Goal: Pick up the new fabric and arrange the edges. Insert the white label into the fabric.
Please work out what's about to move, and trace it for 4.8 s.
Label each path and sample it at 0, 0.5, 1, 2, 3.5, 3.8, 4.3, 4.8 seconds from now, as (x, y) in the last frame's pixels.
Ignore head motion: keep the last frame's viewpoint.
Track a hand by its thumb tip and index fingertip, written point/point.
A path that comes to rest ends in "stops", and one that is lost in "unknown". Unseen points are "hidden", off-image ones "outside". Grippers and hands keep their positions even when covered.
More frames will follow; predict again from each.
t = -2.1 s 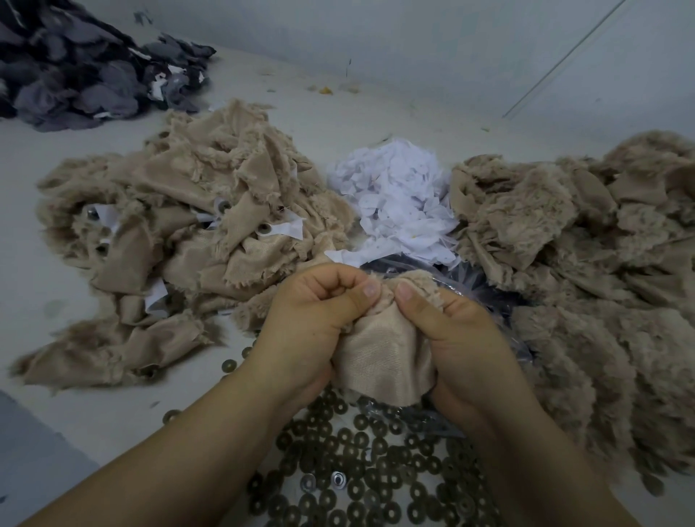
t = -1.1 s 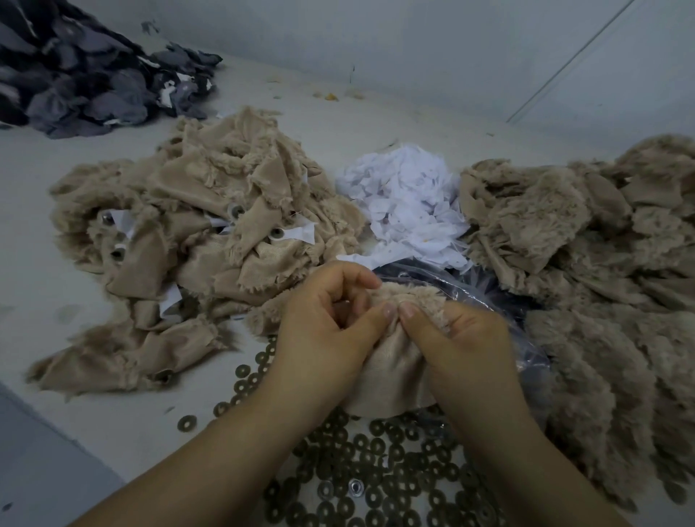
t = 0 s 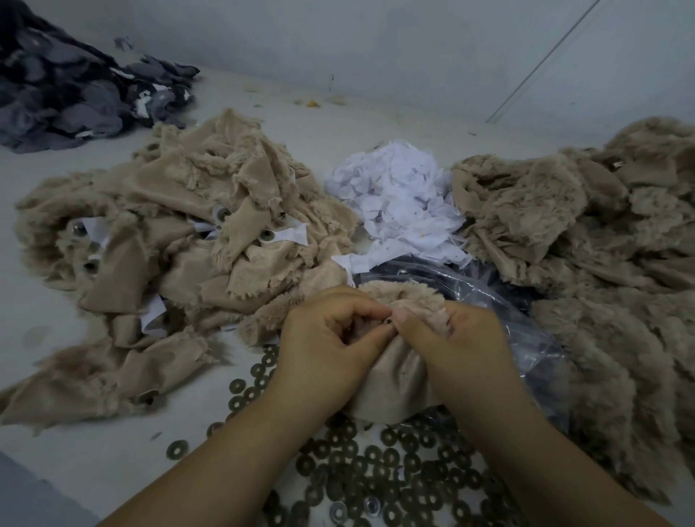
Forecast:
tan plush fabric piece: (393, 361) (391, 359) (393, 353) (376, 337) (366, 353) (369, 358) (380, 351) (383, 349)
curved white label strip: hidden hidden hidden (378, 261) (382, 269) (383, 273) (388, 238) (399, 278)
left hand: (397, 320)/(398, 309) (388, 327)/(388, 328) (385, 324)/(391, 327) (370, 253)/(378, 257) (355, 254)/(361, 258) (365, 262)/(376, 268) (372, 231)/(379, 241) (376, 269)/(384, 270)
right hand: (396, 308)/(397, 331) (399, 305)/(403, 333) (400, 306)/(400, 305) (367, 282)/(357, 257) (377, 296)/(377, 237) (375, 297)/(389, 232) (393, 306)/(415, 224) (387, 282)/(374, 262)

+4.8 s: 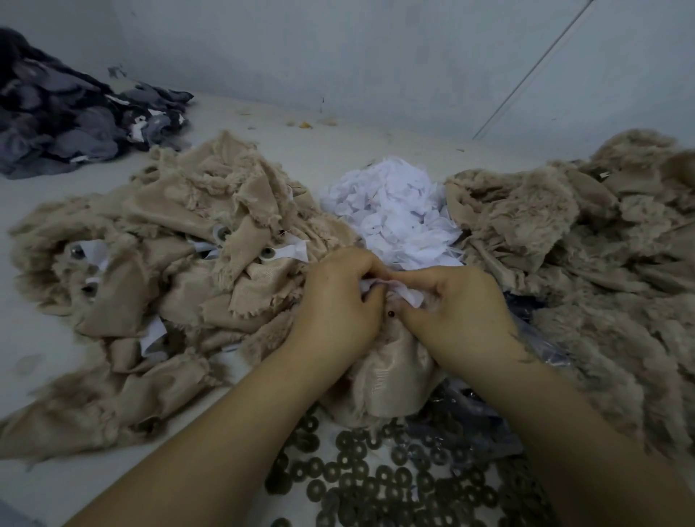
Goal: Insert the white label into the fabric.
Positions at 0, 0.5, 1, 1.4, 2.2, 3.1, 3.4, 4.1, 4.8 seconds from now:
tan plush fabric piece: (389, 364) (376, 363) (368, 370) (387, 359) (380, 359) (377, 360) (379, 358) (396, 368) (377, 356)
curved white label strip: (402, 291) (398, 293) (368, 327) (384, 312) (406, 299) (384, 286) (375, 285) (418, 284) (399, 295)
small white label piece: hidden hidden (363, 290) (326, 352) (348, 260) hidden hidden hidden hidden
left hand: (378, 282)/(387, 284) (341, 260)/(354, 290) (358, 275)/(362, 298) (366, 306)/(353, 340) (357, 274)/(374, 286) (348, 294)/(371, 262) (350, 268)/(360, 288) (412, 291)/(404, 296) (378, 288)/(378, 289)
right hand: (390, 295)/(376, 275) (391, 296)/(381, 291) (380, 309)/(368, 297) (394, 288)/(387, 283) (390, 300)/(384, 288) (398, 299)/(385, 284) (398, 297)/(394, 294) (405, 315)/(390, 322) (376, 288)/(380, 286)

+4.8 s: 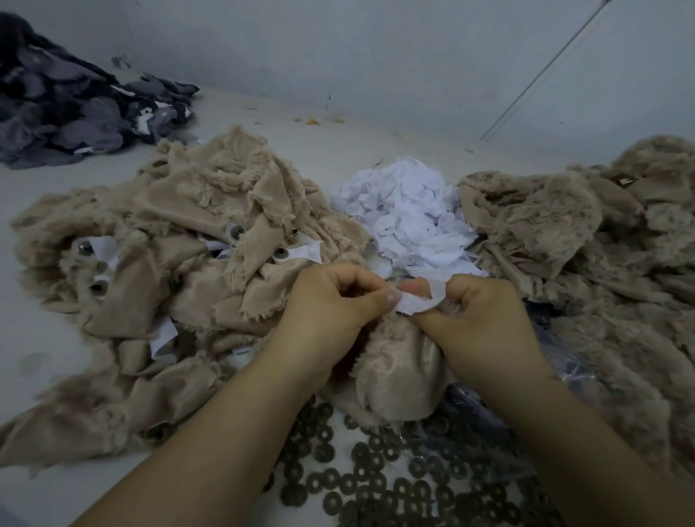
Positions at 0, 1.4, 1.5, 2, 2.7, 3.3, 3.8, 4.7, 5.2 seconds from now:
tan plush fabric piece: (395, 364) (409, 361) (408, 361) (408, 356) (413, 358) (401, 361) (393, 356) (393, 362) (393, 363)
curved white label strip: (419, 301) (434, 296) (420, 294) (422, 292) (427, 293) (423, 304) (414, 304) (418, 303) (421, 303)
left hand: (397, 293)/(397, 295) (411, 292)/(417, 302) (408, 292)/(412, 301) (398, 290)/(393, 300) (391, 291)/(395, 300) (387, 303)/(382, 313) (354, 437)/(347, 421) (372, 349)/(375, 345) (373, 324)/(376, 313)
right hand: (396, 294)/(399, 292) (412, 293)/(406, 282) (402, 292)/(405, 281) (407, 303)/(405, 297) (410, 291)/(410, 282) (399, 306)/(403, 300) (394, 305)/(405, 304) (394, 299)/(431, 249) (394, 302)/(419, 257)

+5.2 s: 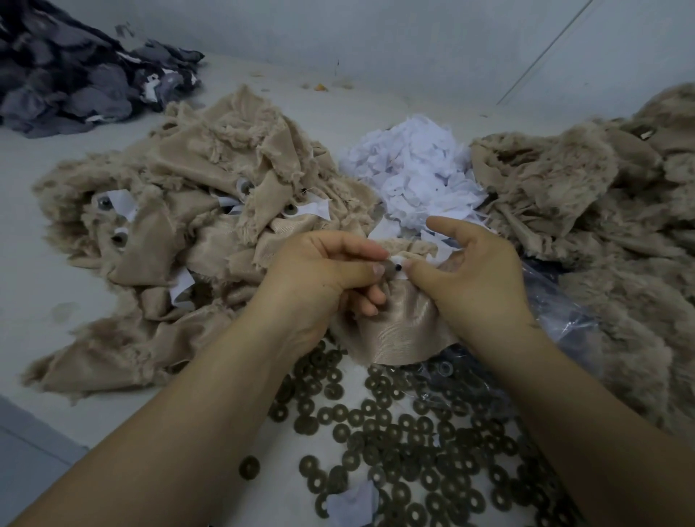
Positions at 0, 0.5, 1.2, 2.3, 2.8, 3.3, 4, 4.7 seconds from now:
tan plush fabric piece: (400, 313) (404, 316) (402, 316) (399, 318) (408, 311) (414, 326) (408, 329) (412, 297)
curved white label strip: (428, 255) (434, 250) (429, 252) (418, 252) (422, 263) (438, 296) (442, 316) (433, 306)
dark round washer: hidden (396, 267) (391, 269) (399, 271) (395, 280) (412, 303) (404, 314) (398, 293)
left hand: (381, 274)/(383, 262) (382, 266)/(394, 259) (379, 262)/(397, 256) (394, 272)/(397, 276) (390, 280)/(393, 269) (390, 270)/(391, 283) (389, 232)/(412, 208) (422, 215)/(394, 246)
right hand: (401, 254)/(427, 212) (399, 257)/(416, 217) (397, 251)/(406, 219) (399, 258)/(400, 224) (426, 217)/(404, 224) (410, 256)/(400, 262) (411, 251)/(386, 248) (437, 228)/(404, 235)

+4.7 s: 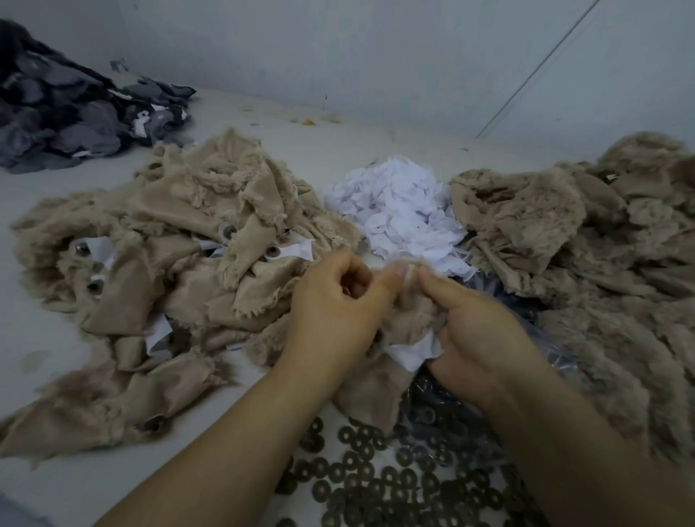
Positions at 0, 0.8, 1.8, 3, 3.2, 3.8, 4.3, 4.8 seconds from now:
curved white label strip: (414, 352) (401, 385) (386, 392) (381, 402) (378, 407) (369, 428) (368, 436) (366, 433)
dark round washer: (379, 338) (383, 319) (381, 320) (383, 322) (382, 322) (379, 323) (384, 313) (382, 318)
left hand: (400, 264)/(374, 292) (361, 279)/(366, 305) (361, 277)/(368, 301) (354, 271)/(359, 298) (355, 271)/(362, 294) (361, 270)/(365, 308) (364, 275)/(366, 312) (368, 282)/(365, 316)
right hand: (416, 271)/(385, 277) (403, 290)/(371, 292) (387, 297)/(354, 297) (395, 283)/(370, 286) (394, 285)/(367, 289) (382, 289)/(356, 294) (397, 280)/(371, 284) (392, 281)/(354, 285)

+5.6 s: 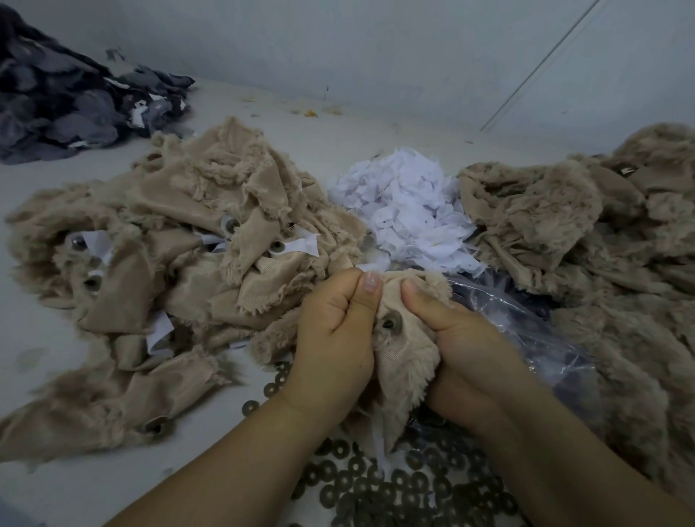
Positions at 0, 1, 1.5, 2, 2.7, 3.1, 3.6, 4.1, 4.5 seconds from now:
tan plush fabric piece: (404, 348) (406, 348) (406, 353) (404, 349) (401, 345) (400, 342) (399, 338) (406, 325) (411, 312)
curved white label strip: (378, 440) (379, 435) (378, 444) (379, 447) (379, 443) (373, 443) (371, 437) (367, 392) (386, 408)
dark round washer: (391, 323) (395, 321) (399, 331) (394, 333) (387, 330) (386, 334) (381, 332) (404, 302) (408, 299)
left hand: (369, 273)/(367, 320) (384, 273)/(375, 320) (375, 278)/(375, 325) (374, 279)/(370, 327) (369, 277)/(364, 321) (372, 275)/(367, 318) (368, 276)/(360, 318) (371, 304)/(381, 304) (381, 406)/(430, 405)
right hand: (395, 281)/(356, 286) (399, 280)/(364, 289) (389, 289)/(356, 288) (391, 289)/(355, 288) (393, 289)/(357, 282) (390, 293)/(358, 279) (392, 297)/(360, 284) (415, 281)/(377, 279) (417, 280)/(388, 280)

